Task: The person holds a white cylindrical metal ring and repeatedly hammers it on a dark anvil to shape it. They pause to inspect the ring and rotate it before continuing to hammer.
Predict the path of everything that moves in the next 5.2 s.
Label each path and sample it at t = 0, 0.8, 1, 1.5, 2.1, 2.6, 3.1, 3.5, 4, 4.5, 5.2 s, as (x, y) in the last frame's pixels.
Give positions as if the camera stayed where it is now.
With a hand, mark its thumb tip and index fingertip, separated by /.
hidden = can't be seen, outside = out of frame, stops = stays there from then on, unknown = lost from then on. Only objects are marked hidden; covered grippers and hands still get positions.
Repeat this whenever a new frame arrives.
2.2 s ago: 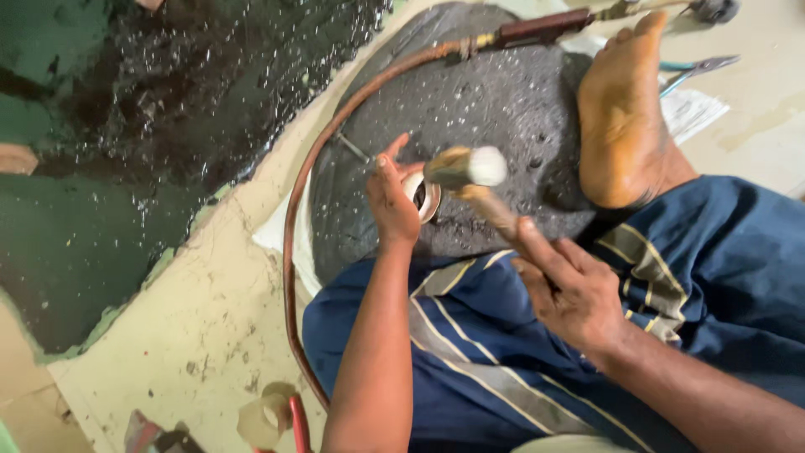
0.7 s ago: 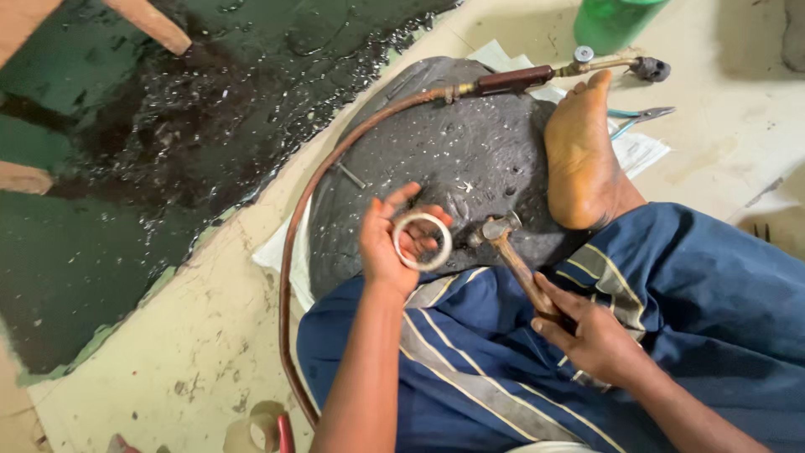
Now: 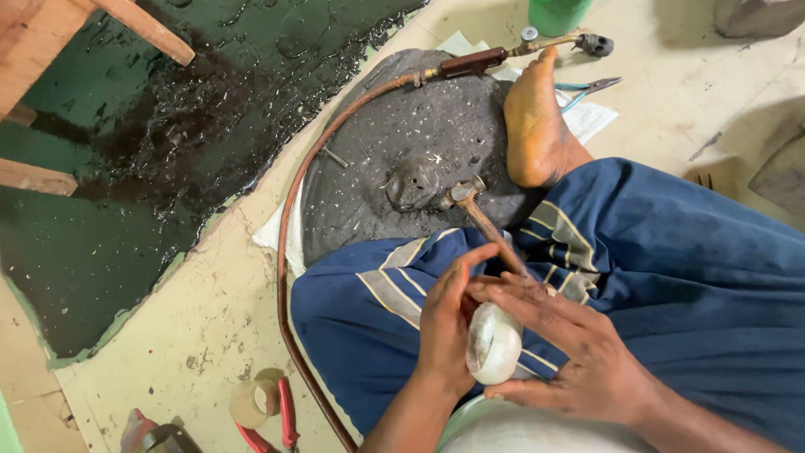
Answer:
white metal ring: (493, 344) (500, 363) (503, 365) (518, 366) (504, 368) (521, 383) (538, 355) (538, 348) (550, 352) (549, 369) (535, 318)
left hand: (456, 262)/(494, 245) (457, 359)/(470, 324) (484, 382)/(474, 317) (514, 417)/(496, 318) (461, 363)/(501, 307) (483, 339)/(500, 287) (531, 374)/(510, 295) (520, 355)/(513, 308) (553, 417)/(463, 293) (590, 438)/(527, 303) (526, 353)/(521, 294)
right hand: (496, 398)/(494, 296) (549, 410)/(537, 343) (552, 404)/(539, 346) (556, 381)/(542, 332) (539, 429)/(516, 331) (529, 452)/(506, 330) (535, 402)/(528, 313) (542, 333)/(531, 302) (533, 414)/(525, 302) (532, 412)/(533, 326) (548, 353)/(517, 289)

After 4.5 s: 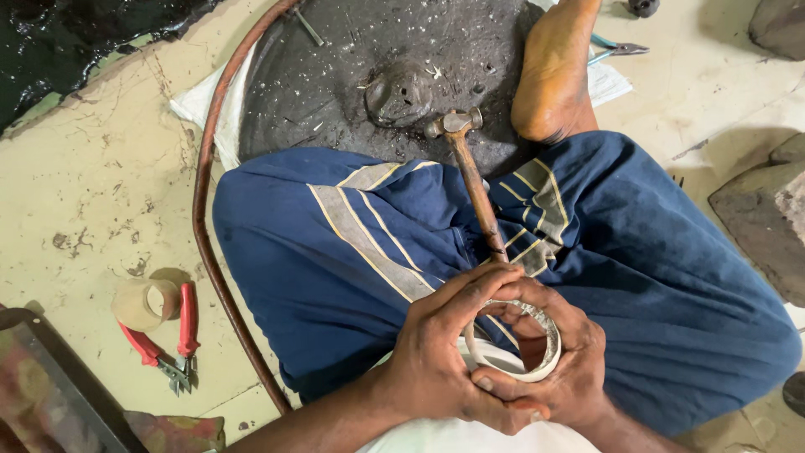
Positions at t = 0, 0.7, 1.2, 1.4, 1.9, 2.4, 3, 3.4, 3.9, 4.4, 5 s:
white metal ring: (513, 340) (504, 281) (505, 300) (504, 301) (495, 316) (513, 322) (508, 316) (508, 317) (490, 296) (495, 294) (439, 146)
left hand: (545, 418)/(514, 268) (489, 317)/(493, 252) (470, 301)/(478, 273) (470, 306)/(476, 278) (455, 316)/(465, 279) (478, 367)/(438, 246) (547, 392)/(516, 251) (503, 367)/(502, 267) (458, 314)/(475, 270) (456, 310)/(473, 262) (347, 141)/(334, 102)
right hand: (481, 377)/(499, 288) (514, 322)/(487, 245) (564, 294)/(496, 278) (567, 277)/(492, 262) (503, 367)/(509, 264) (504, 374)/(494, 272) (496, 364)/(495, 269) (539, 346)/(506, 273) (545, 301)/(514, 279) (541, 307)/(530, 276) (451, 173)/(467, 126)

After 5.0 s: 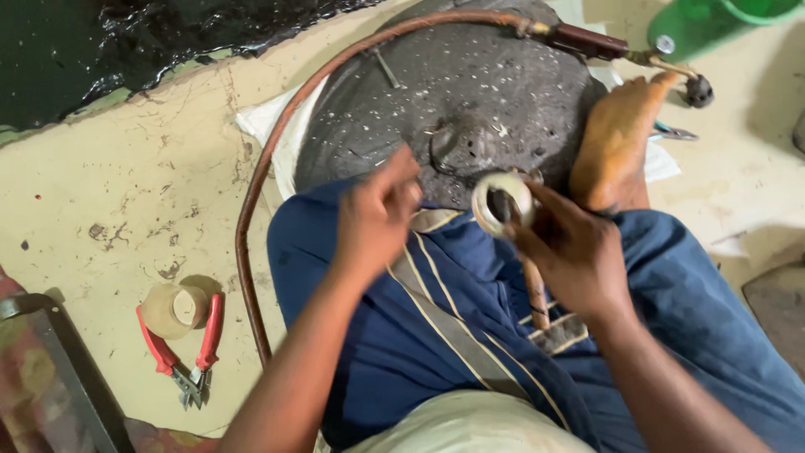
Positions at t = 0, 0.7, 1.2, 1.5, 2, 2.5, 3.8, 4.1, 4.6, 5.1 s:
white metal ring: (502, 204) (448, 145) (455, 145) (453, 146) (430, 135) (442, 144) (442, 142) (441, 140) (458, 131) (453, 138)
hammer with wooden handle: (531, 262) (531, 262) (531, 262) (531, 262) (519, 247) (519, 245) (471, 185) (466, 177) (473, 179) (466, 180)
left hand: (413, 185)/(407, 147) (451, 185)/(446, 112) (463, 178)/(449, 111) (463, 177)/(448, 109) (438, 165)/(432, 94) (437, 168)/(460, 101) (446, 105)/(445, 122) (434, 97)/(455, 113) (441, 91)/(466, 111) (434, 94)/(463, 75)
right hand: (511, 233)/(531, 189) (449, 159)/(457, 122) (534, 202)/(547, 183) (554, 257)/(567, 236) (528, 269)/(546, 244) (515, 272)/(533, 249) (481, 206)/(481, 165) (486, 202)/(478, 162) (495, 203)/(495, 164) (485, 203)/(480, 167)

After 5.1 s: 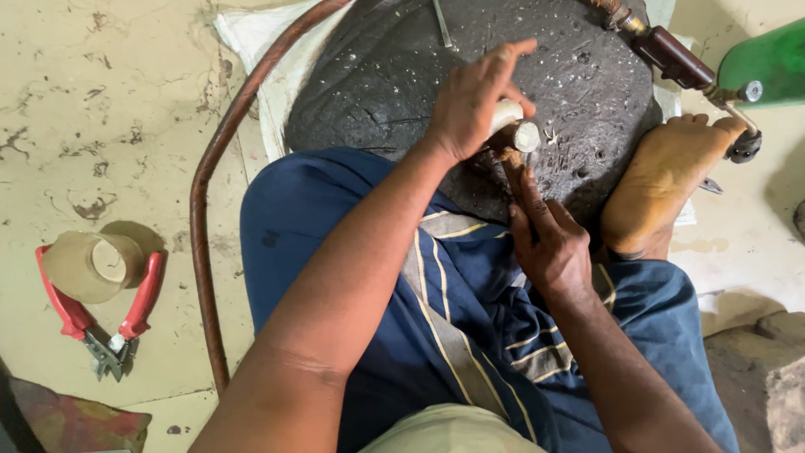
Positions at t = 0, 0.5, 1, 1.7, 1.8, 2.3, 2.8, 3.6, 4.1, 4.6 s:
white metal ring: (502, 121) (502, 118) (490, 121) (477, 127) (476, 131) (473, 126) (472, 131) (463, 134) (467, 135) (471, 134)
hammer with wooden handle: (519, 189) (525, 198) (513, 190) (517, 188) (539, 210) (504, 187) (507, 190) (520, 202) (497, 197) (496, 200)
left hand: (504, 60)/(534, 41) (523, 87)/(519, 49) (487, 63)/(512, 63) (487, 59)/(502, 59) (485, 60)/(497, 61) (483, 61)/(495, 40) (472, 71)/(496, 50) (466, 68)/(489, 63) (466, 84)/(485, 42) (480, 69)/(492, 45)
right hand: (515, 209)/(526, 168) (516, 213)/(530, 177) (505, 213)/(520, 176) (510, 214)/(526, 182) (519, 214)/(538, 185) (491, 218)/(501, 181) (490, 225)/(512, 189) (494, 226)/(520, 193) (472, 228)/(491, 186) (470, 235)/(488, 198)

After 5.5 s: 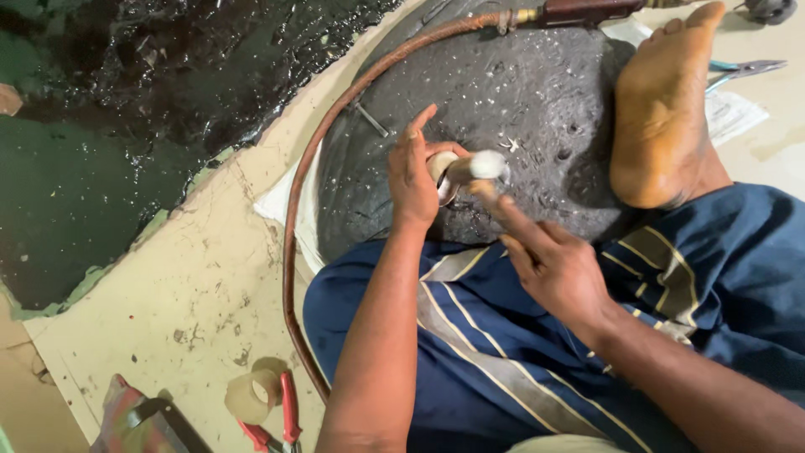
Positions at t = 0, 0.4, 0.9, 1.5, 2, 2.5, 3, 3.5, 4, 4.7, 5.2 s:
white metal ring: (443, 176) (442, 175) (445, 171) (428, 168) (365, 148) (393, 146) (458, 161) (457, 152) (459, 158) (452, 165) (455, 165)
hammer with wooden handle: (499, 211) (502, 221) (498, 219) (542, 251) (542, 251) (542, 251) (550, 258) (490, 208) (504, 210) (485, 213) (496, 214)
left hand: (411, 132)/(434, 106) (411, 140)/(423, 110) (416, 143)/(423, 109) (393, 125)/(416, 110) (309, 125)/(342, 102) (361, 109)/(384, 98) (436, 125)/(449, 97) (429, 120)/(435, 84) (432, 108)/(447, 83) (424, 126)/(431, 89) (427, 117)/(446, 94)
right hand: (508, 240)/(507, 199) (508, 245)/(504, 207) (511, 252)/(510, 209) outside (634, 30)/outside (456, 257)/(446, 241) (561, 274)/(554, 251) (517, 227)/(507, 181) (531, 227)/(522, 185) (520, 238)/(507, 199) (524, 239)/(521, 197)

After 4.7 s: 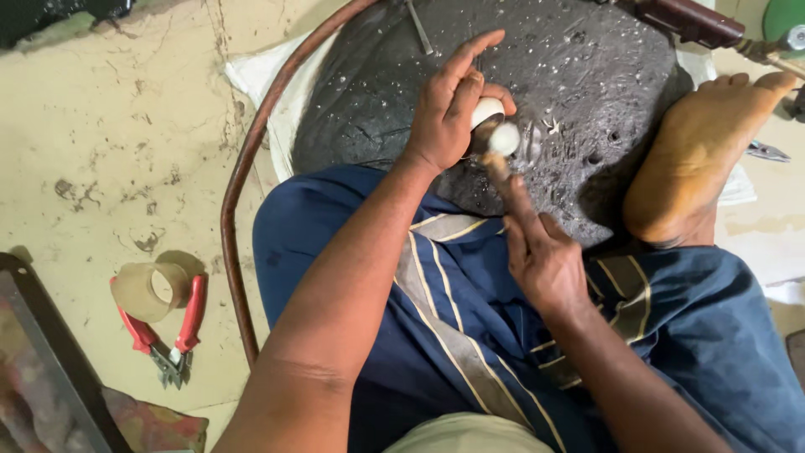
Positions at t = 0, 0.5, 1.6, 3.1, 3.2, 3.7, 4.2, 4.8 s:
white metal ring: (484, 123) (484, 125) (470, 133) (461, 135) stops
hammer with wooden handle: (508, 189) (522, 195) (548, 217) (509, 197) (519, 195) (518, 204) (525, 205) (562, 223)
left hand: (479, 66)/(500, 27) (486, 57)/(506, 43) (465, 56)/(489, 49) (460, 65)/(476, 48) (463, 65)/(486, 52) (454, 80)/(467, 49) (457, 73)/(475, 50) (459, 66)/(470, 40)
right hand: (514, 226)/(522, 183) (518, 229)/(538, 187) (521, 229)/(545, 191) (497, 238)/(509, 193) (504, 239)/(521, 197) (502, 240)/(522, 197) (507, 243)/(529, 203) (526, 249)/(557, 213)

